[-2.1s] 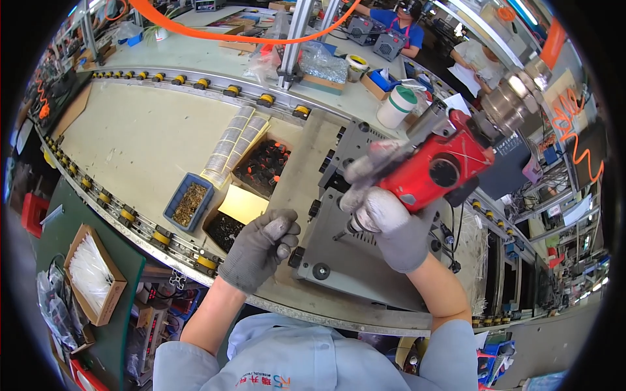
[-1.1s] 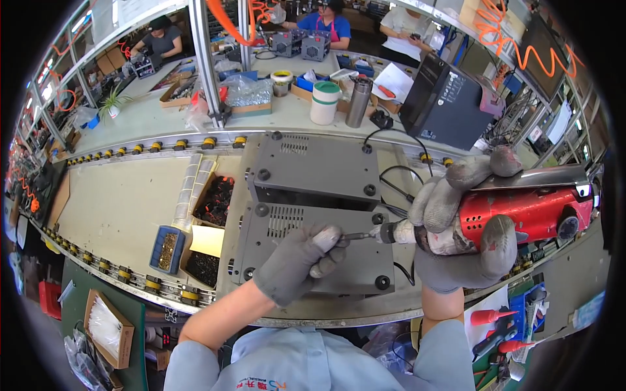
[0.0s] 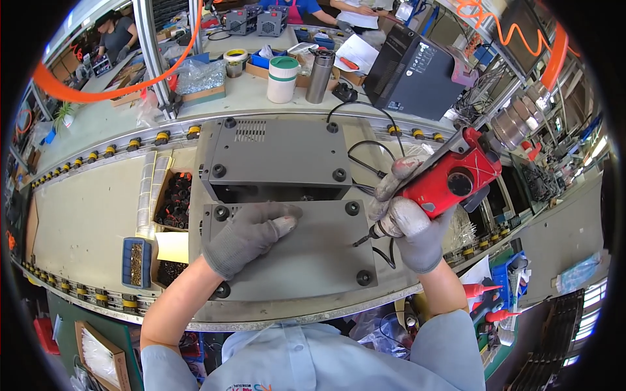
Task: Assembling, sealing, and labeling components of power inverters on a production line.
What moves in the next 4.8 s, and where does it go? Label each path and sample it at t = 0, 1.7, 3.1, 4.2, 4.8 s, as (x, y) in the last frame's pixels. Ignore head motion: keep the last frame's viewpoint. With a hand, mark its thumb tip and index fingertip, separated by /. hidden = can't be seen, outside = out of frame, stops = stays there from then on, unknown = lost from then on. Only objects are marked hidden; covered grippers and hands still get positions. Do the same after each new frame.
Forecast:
red pneumatic screwdriver: (446, 181) hidden outside stops
yellow label backing sheet: (172, 246) (176, 244) (215, 217) (250, 221) (276, 196)
silver printed label: hidden hidden (234, 200) (269, 188) (262, 122)
left hand: (297, 223)/(299, 219) (184, 263)/(182, 252) (218, 239)/(206, 204) (274, 220)/(265, 190) (258, 150)/(257, 169)
right hand: (386, 205)/(401, 164) outside (257, 203)/(246, 196) (272, 196)/(289, 171) (275, 128)/(285, 116)

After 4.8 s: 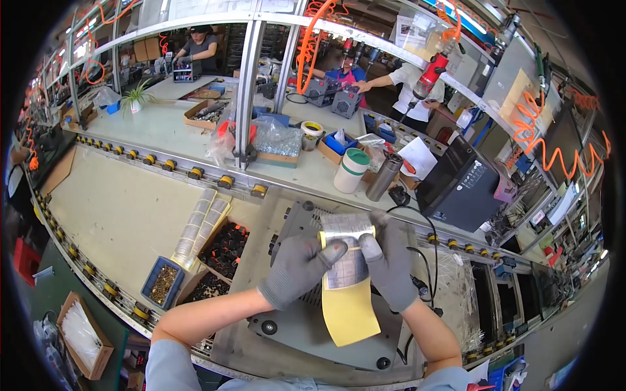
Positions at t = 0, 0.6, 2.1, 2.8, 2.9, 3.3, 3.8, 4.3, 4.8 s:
yellow label backing sheet: (348, 293) (368, 255) (383, 253) (406, 259) (425, 260) (423, 276) (324, 322) (313, 348) (322, 362)
silver printed label: (346, 225) (321, 236) (345, 239) (349, 240) (354, 241) (350, 240) stops
silver printed label: (346, 269) (349, 249) (371, 250) (391, 270) (395, 273) (412, 290) (337, 299) (333, 317) (330, 326)
left hand: (343, 252)/(330, 262) (300, 229)/(308, 209) (303, 233)/(313, 217) (343, 262)/(341, 232) (355, 274)/(355, 242) (376, 248)/(377, 261) (330, 313)/(330, 283) (331, 329)/(334, 316) (341, 342)/(347, 320)
right hand: (362, 238)/(369, 227) (338, 226)/(342, 224) (356, 235)/(358, 234) (412, 247)/(412, 245) (435, 254)/(431, 249) (449, 264)/(454, 252) (350, 293)/(351, 275) (328, 334)/(347, 311) (334, 335)/(348, 321)

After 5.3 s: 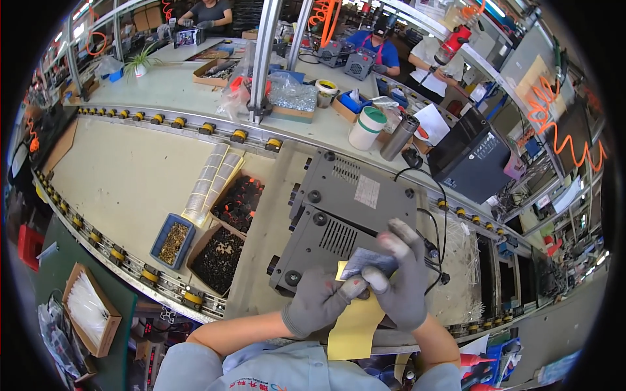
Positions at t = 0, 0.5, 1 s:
yellow label backing sheet: (356, 318) (403, 278) (396, 279)
silver printed label: (369, 263) (387, 240) (356, 267)
left hand: (361, 286)/(361, 292) (337, 292)/(343, 271) (301, 260)/(308, 238)
right hand: (362, 271)/(382, 240) (398, 239)/(392, 239) (364, 256)/(370, 260)

